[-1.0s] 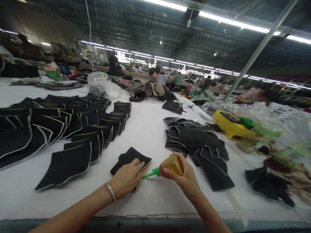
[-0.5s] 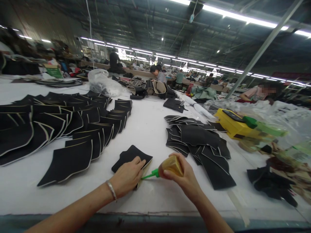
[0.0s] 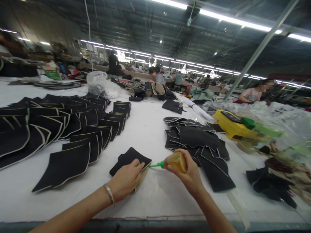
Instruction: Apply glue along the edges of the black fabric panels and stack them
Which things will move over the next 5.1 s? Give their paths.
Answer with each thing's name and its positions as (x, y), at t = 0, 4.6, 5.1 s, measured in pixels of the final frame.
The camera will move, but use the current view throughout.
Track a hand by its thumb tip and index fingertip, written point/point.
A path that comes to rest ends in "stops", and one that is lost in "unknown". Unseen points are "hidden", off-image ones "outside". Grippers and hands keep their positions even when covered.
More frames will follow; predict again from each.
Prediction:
black fabric panel: (130, 164) (75, 143) (75, 143)

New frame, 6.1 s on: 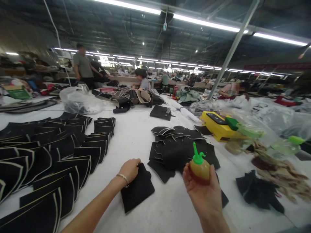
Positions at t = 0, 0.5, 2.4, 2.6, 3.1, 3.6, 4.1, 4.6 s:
glue squeeze bottle with green nozzle: (199, 170) (196, 170) hidden (193, 166) (187, 167) (161, 168) (152, 169) (153, 165)
black fabric panel: (138, 188) (132, 192) (125, 180) (125, 179) (121, 183) stops
left hand: (136, 166)/(140, 165) (130, 210)/(137, 186) (131, 184)/(138, 179) (133, 181)/(141, 174) (131, 181)/(137, 171) (131, 180)/(139, 173) (131, 181)/(139, 172) (130, 184)/(137, 174)

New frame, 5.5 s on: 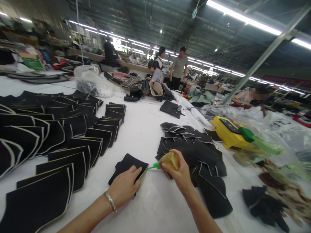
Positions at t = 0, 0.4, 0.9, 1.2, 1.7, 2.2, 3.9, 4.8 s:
glue squeeze bottle with green nozzle: (169, 162) (168, 166) (164, 177) (163, 178) (165, 175) (168, 171) hidden (221, 152)
black fabric panel: (128, 172) (128, 172) (129, 172) (129, 172) (128, 172) (129, 172) (131, 177) (139, 121)
left hand: (138, 177)/(142, 167) (138, 178)/(142, 169) (139, 180)/(143, 170) (139, 180)/(142, 170) (139, 181)/(142, 171) (139, 180)/(143, 171) (128, 169)/(131, 160) (146, 126)/(145, 121)
right hand: (163, 165)/(170, 153) (162, 170)/(168, 157) (160, 180)/(164, 164) (160, 181)/(164, 164) (161, 180)/(164, 163) (163, 175)/(167, 159) unknown

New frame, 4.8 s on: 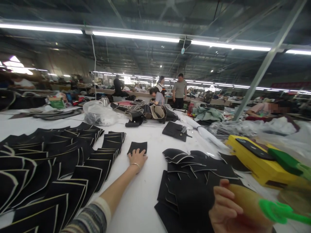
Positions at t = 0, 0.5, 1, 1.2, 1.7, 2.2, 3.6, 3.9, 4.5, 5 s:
glue squeeze bottle with green nozzle: (250, 206) (249, 206) (254, 206) (256, 209) (252, 207) (247, 209) outside outside outside (159, 227)
black fabric panel: (138, 150) (135, 145) (132, 140) stops
black fabric panel: (173, 154) (173, 154) (173, 154) (173, 154) (179, 162) (140, 194) hidden (117, 213) stops
right hand: (252, 215)/(225, 182) (257, 215)/(229, 184) (269, 218)/(234, 184) (278, 217)/(235, 184) (272, 213)/(231, 184) (270, 215)/(231, 186) outside/(213, 226) outside/(218, 231) outside/(181, 209) (148, 232)/(163, 203)

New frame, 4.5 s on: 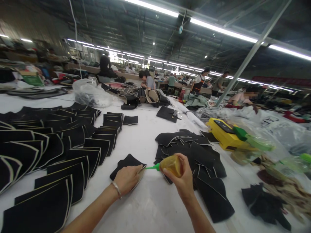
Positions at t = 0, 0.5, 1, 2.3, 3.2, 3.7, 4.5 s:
glue squeeze bottle with green nozzle: (171, 166) (162, 165) (164, 164) (161, 173) (159, 177) (165, 170) (181, 163)
right hand: (165, 168)/(175, 155) (155, 167)/(164, 154) (157, 166)/(166, 154) (155, 178)/(163, 164) (156, 181)/(163, 164) (160, 175)/(167, 160) (187, 158)/(180, 157)

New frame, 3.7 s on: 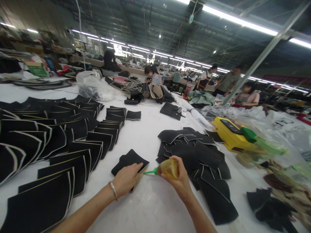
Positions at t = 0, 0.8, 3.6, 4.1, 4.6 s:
glue squeeze bottle with green nozzle: (168, 169) (185, 163) (203, 158) (205, 158) (208, 158)
black fabric panel: (130, 166) (130, 168) hidden hidden (138, 115)
right hand: (162, 174)/(170, 159) (192, 158)/(183, 156) (213, 157)/(195, 149) (215, 155)/(198, 149) (217, 156)/(200, 149)

